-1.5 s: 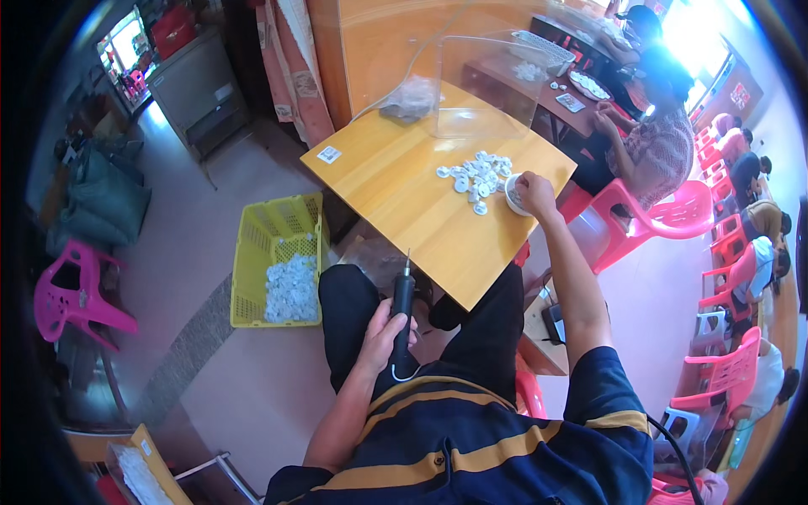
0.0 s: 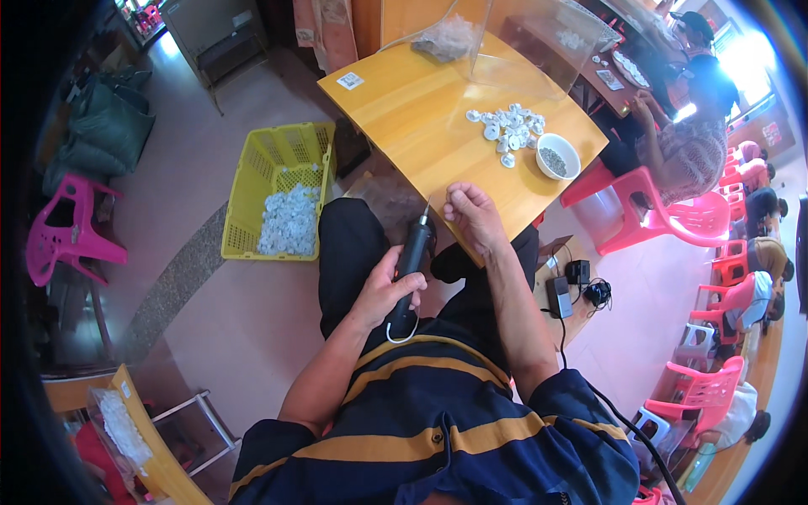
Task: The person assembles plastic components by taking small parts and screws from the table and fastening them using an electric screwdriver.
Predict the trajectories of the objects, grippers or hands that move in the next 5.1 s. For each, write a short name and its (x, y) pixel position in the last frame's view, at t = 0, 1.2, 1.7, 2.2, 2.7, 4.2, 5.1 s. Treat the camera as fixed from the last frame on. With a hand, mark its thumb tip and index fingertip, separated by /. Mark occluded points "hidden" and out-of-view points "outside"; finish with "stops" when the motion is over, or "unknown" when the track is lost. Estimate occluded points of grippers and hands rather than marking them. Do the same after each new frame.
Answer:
round white plastic part: (508, 160) (508, 160) (508, 160) (508, 160) (507, 158) (466, 189) (451, 196)
right hand: (456, 193)/(451, 190) (462, 210)/(462, 203) (462, 217)/(462, 210) (461, 216)/(458, 206) (504, 162)/(508, 149) (464, 188)/(467, 177) (448, 196)/(444, 191)

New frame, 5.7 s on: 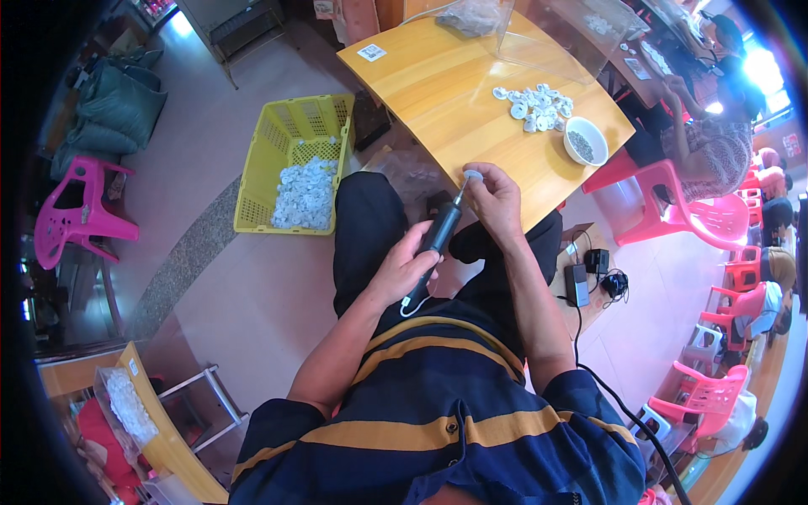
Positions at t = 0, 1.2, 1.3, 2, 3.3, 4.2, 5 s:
black electric screwdriver: (433, 247) hidden hidden (442, 248) (445, 254) hidden (448, 255)
round white plastic part: (473, 177) (472, 177) (473, 177) (482, 174) (524, 171) (516, 164) (516, 164)
right hand: (470, 176)/(466, 170) (470, 178)/(465, 171) (470, 178)/(465, 171) (482, 176)/(477, 168) (522, 173)/(523, 163) (481, 188)/(480, 188) (503, 187)/(501, 185)

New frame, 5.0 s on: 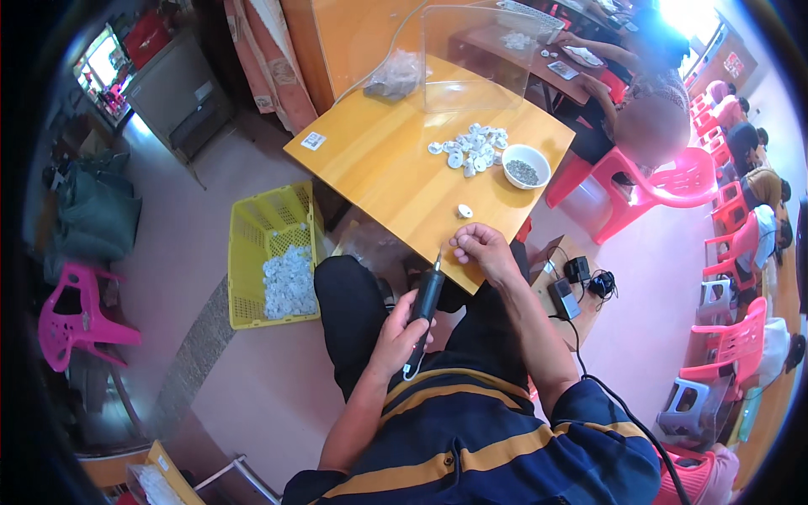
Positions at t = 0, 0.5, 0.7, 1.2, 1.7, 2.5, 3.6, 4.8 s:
round white plastic part: (465, 211) (465, 211) (465, 211) (465, 211) (465, 211) (456, 212) (445, 235) (441, 239)
right hand: (459, 236)/(457, 235) (450, 238)/(446, 234) (447, 239)/(444, 233) (444, 240)/(442, 235) (441, 241)/(438, 236) (457, 217)/(455, 202) (440, 240)/(437, 229) (437, 241)/(436, 231)

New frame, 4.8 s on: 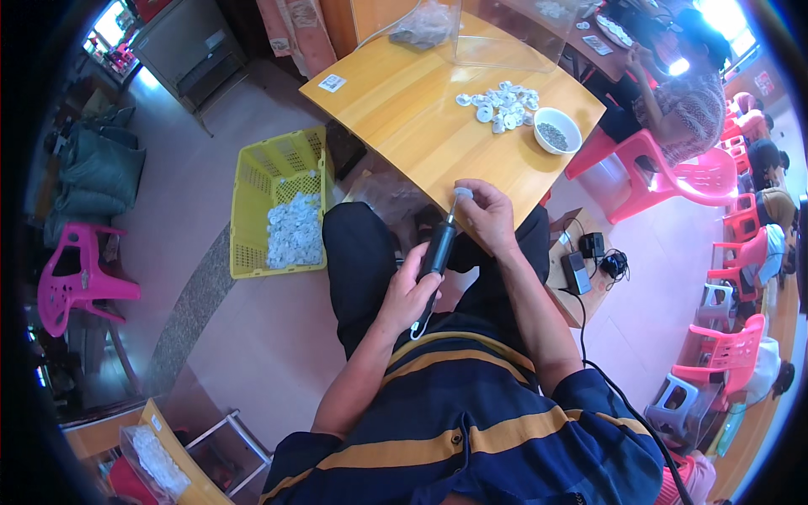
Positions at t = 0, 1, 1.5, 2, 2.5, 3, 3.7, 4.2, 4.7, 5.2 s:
round white plastic part: (463, 193) (464, 193) (460, 194) (461, 193) (488, 182) (492, 179) hidden hidden hidden hidden
right hand: (459, 195)/(458, 185) (458, 194)/(458, 185) (456, 198)/(454, 188) (458, 194)/(456, 186) (488, 183)/(492, 168) (462, 185)/(454, 188) (465, 189)/(464, 199) (466, 189)/(465, 198) (468, 195)/(470, 204) (469, 182)/(460, 183)

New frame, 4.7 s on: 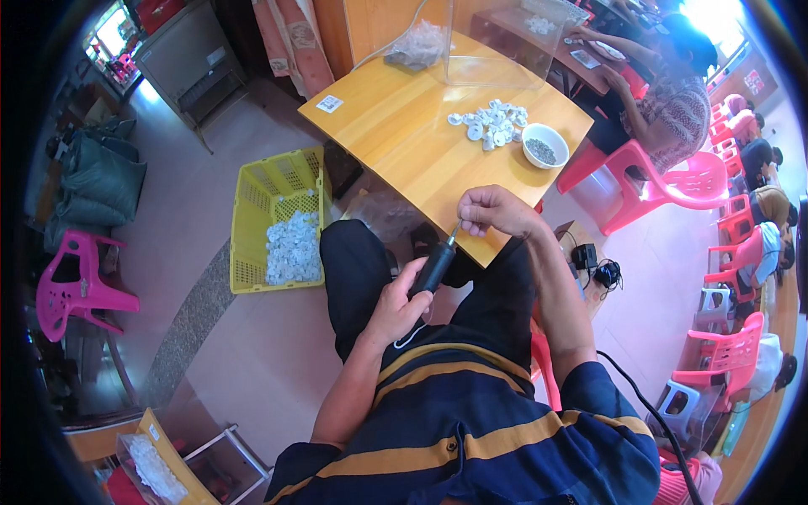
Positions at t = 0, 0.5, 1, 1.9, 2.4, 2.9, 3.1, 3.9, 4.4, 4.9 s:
round white plastic part: hidden hidden (483, 194) (460, 208) (458, 210) stops
right hand: (460, 210)/(462, 218) (461, 197)/(452, 199) (489, 192)/(489, 181) (458, 212)/(456, 204) (456, 214)/(453, 206) stops

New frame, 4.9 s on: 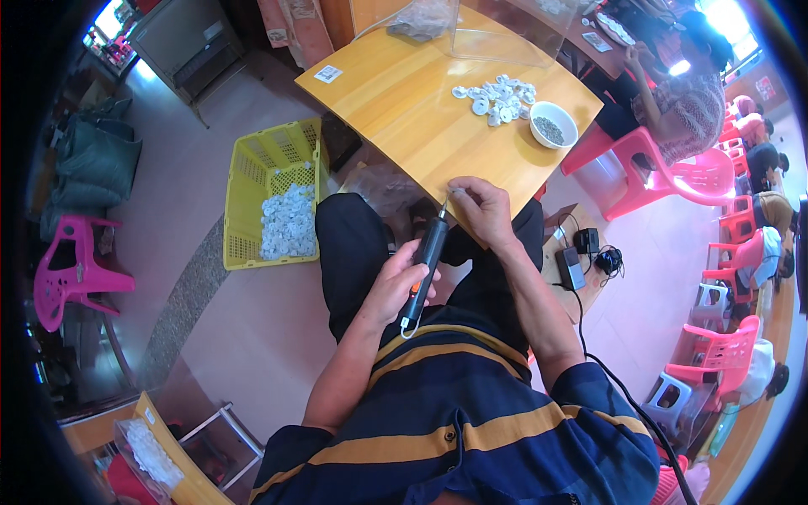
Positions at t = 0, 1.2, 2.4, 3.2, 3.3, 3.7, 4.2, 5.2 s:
round white plastic part: (456, 191) (456, 191) (439, 160) (416, 100) stops
left hand: (426, 267)/(432, 245) (429, 266)/(434, 242) (417, 259)/(425, 240) (417, 264)/(423, 241) (411, 262)/(417, 240) (417, 261)/(423, 240) (418, 262)/(423, 240) (425, 267)/(429, 238)
right hand: (456, 192)/(453, 186) (456, 191)/(453, 185) (446, 163)/(442, 156) (496, 122)/(498, 110) (511, 113)/(512, 106) (543, 130)/(544, 130) (542, 122)/(546, 122) (459, 170)/(457, 168)

